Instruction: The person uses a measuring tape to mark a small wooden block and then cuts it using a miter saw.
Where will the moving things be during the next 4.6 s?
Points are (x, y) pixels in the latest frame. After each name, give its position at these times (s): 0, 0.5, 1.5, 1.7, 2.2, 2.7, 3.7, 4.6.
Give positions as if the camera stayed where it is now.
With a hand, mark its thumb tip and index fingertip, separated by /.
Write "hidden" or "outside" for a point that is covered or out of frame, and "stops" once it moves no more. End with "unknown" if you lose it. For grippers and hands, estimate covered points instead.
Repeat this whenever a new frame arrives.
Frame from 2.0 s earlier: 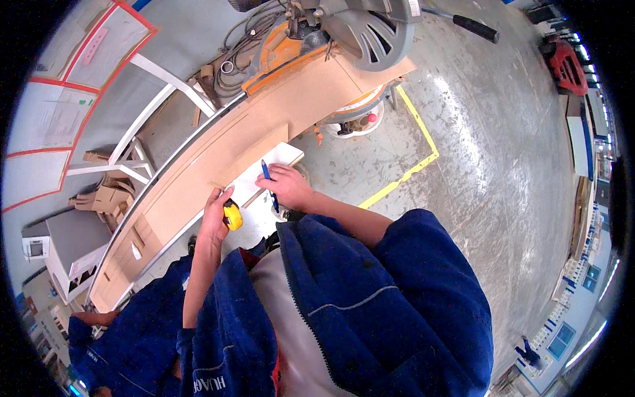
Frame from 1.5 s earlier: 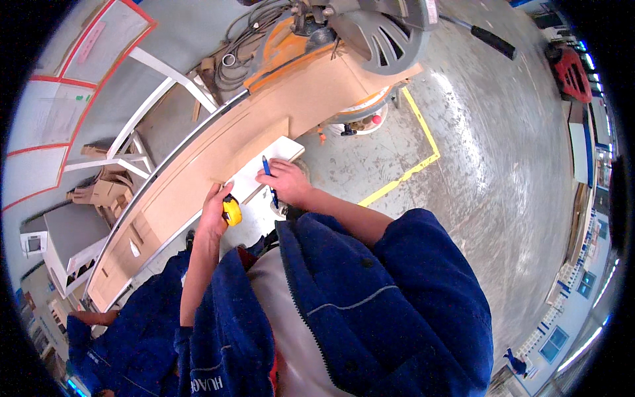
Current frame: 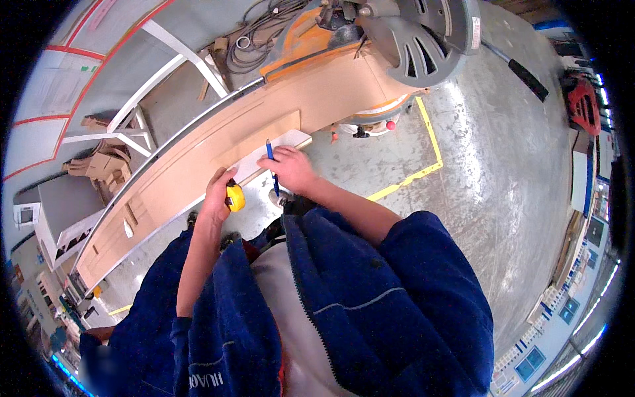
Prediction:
wooden block with white face: (260, 149) (262, 145) (282, 138) (288, 138) (289, 136) (287, 137) (246, 140) (248, 140)
yellow tape measure: (235, 198) (238, 193) (253, 195) (259, 192) (263, 188) (263, 189) (243, 205) (214, 218)
blue patterned pen: (273, 166) (276, 158) (285, 159) (290, 158) (292, 153) (291, 155) (261, 136) (302, 148)
left hand: (233, 167)/(230, 175) (236, 162)/(237, 170) (256, 168)/(253, 160) (260, 166)/(258, 158) (262, 161)/(264, 159) (259, 162)/(259, 157) (236, 180)/(229, 169) (226, 193)/(231, 193)
right hand: (273, 169)/(262, 163) (277, 161)/(263, 155) (286, 161)/(278, 156) (291, 159)/(283, 154) (293, 154)/(286, 150) (290, 155)/(282, 150) (256, 139)/(248, 132) (285, 157)/(290, 152)

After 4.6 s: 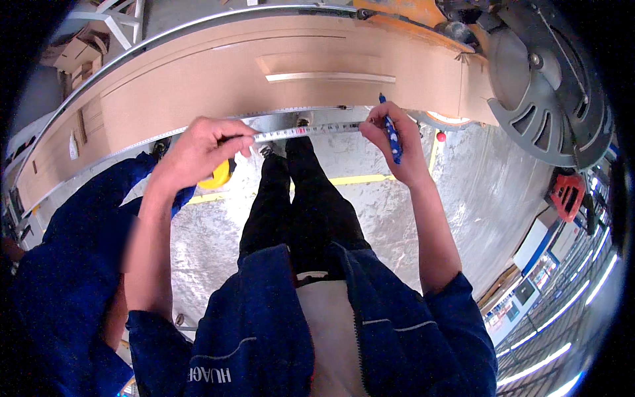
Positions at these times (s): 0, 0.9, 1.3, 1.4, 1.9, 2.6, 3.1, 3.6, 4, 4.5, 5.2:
yellow tape measure: (215, 175) (219, 114) (219, 115) (216, 116) (210, 125) (212, 116) (214, 117) (218, 118) stops
blue patterned pen: (391, 131) (342, 75) (391, 64) (380, 82) (416, 93) (424, 85) (347, 75) (354, 71) stops
left hand: (250, 142)/(254, 143) (258, 80)/(253, 88) (259, 80)/(255, 89) (257, 80)/(255, 90) (249, 92)/(240, 105) (254, 83)/(246, 90) (258, 84)/(249, 92) stops
right hand: (362, 128)/(370, 125) (305, 67)/(300, 49) (335, 51)/(334, 36) (343, 50)/(343, 32) (390, 78)/(392, 68) (379, 54)/(372, 45) (304, 81)/(303, 65) (306, 81)/(305, 67) (305, 80)/(302, 67) (304, 81)/(303, 68) (307, 86)/(307, 73)

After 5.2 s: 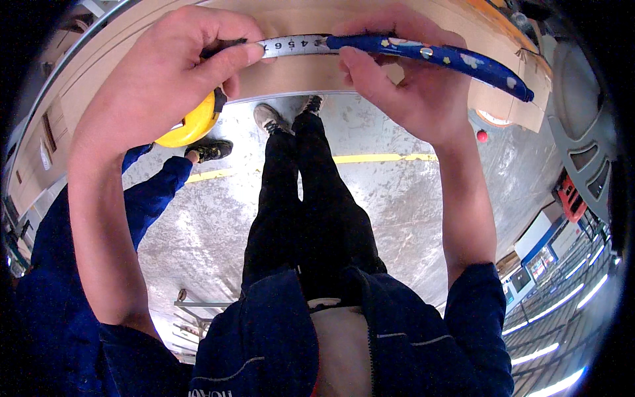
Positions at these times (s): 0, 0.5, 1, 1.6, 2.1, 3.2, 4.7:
blue patterned pen: (432, 56) (419, 63) (421, 67) (431, 62) (430, 63) stops
right hand: (344, 64)/(345, 41) (331, 74)/(334, 46) (333, 74)/(336, 46) (337, 69)/(345, 49) stops

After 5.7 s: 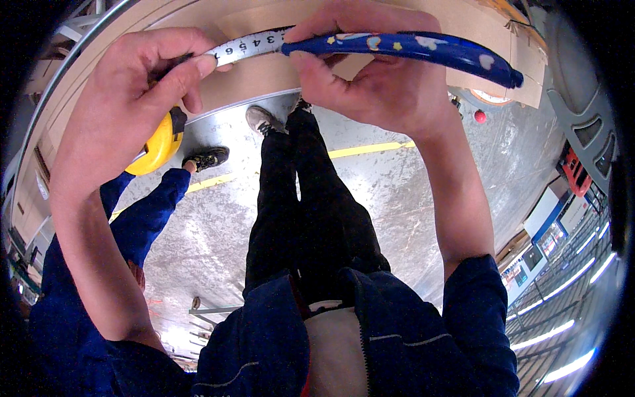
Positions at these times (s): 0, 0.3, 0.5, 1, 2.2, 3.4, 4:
yellow tape measure: (158, 145) (157, 145) (157, 145) (160, 144) (161, 144) (111, 183) (122, 115)
blue patterned pen: (403, 46) (403, 46) (408, 45) (405, 42) (407, 44) (575, 142) (372, 25)
left hand: (215, 63)/(210, 76) (214, 63)/(208, 76) (214, 63)/(210, 76) (212, 66)/(211, 77) (213, 67)/(204, 81) (118, 97)/(146, 94) (98, 89)/(95, 81)
right hand: (298, 70)/(306, 46) (300, 66)/(306, 45) (299, 68)/(305, 46) (301, 74)/(314, 50) (306, 70)/(302, 49) (525, 71)/(525, 40) (297, 60)/(296, 40)

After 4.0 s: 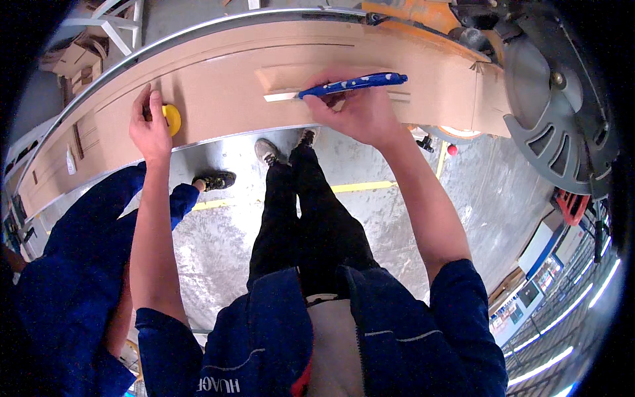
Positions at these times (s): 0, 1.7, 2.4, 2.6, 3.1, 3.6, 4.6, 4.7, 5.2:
wooden block with white face: (322, 92) (322, 92) (320, 93) (334, 97) (368, 230) (450, 290) (460, 297) (461, 280) (472, 207)
blue patterned pen: (352, 84) (350, 86) (372, 63) (369, 124) (399, 241) (483, 261) (471, 306) (470, 294) (480, 225)
left hand: (155, 92)/(150, 86) (149, 99)/(150, 89) (272, 109)/(262, 69) (277, 111)/(282, 90) (321, 268)/(332, 252) (452, 321)/(424, 307) (434, 310)/(432, 290) (432, 293)/(428, 279) (452, 213)/(449, 200)
right hand: (306, 105)/(307, 93) (306, 108)/(304, 94) (329, 57)/(318, 51) (345, 114)/(349, 86) (400, 237)/(386, 225) (466, 274)/(465, 258) (472, 304)/(470, 304) (471, 291)/(469, 291) (480, 222)/(481, 218)

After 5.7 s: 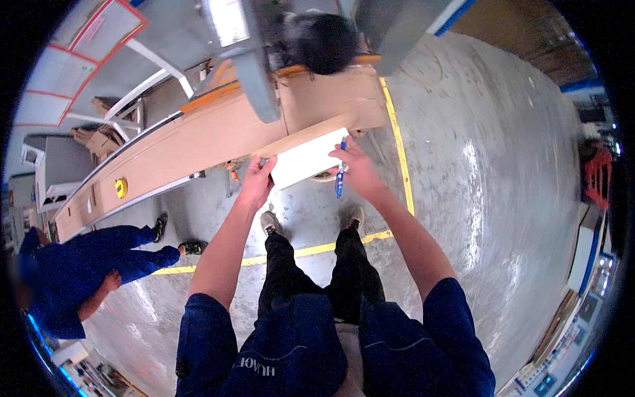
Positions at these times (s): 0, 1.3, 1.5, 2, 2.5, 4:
wooden block with white face: (307, 153) (295, 123) (296, 118) (300, 101) (295, 100) (294, 98)
blue patterned pen: (341, 169) (338, 141) (341, 143) (351, 129) (350, 127) (331, 111)
left hand: (274, 159)/(275, 154) (278, 148)/(269, 132) (278, 142)/(269, 127) (279, 126)/(269, 111) (277, 123)/(268, 108) (267, 120)/(263, 106)
right hand: (332, 171)/(331, 155) (328, 136)/(329, 124) (333, 130)/(334, 119) (349, 122)/(348, 112) (350, 117)/(345, 108) (318, 108)/(318, 97)

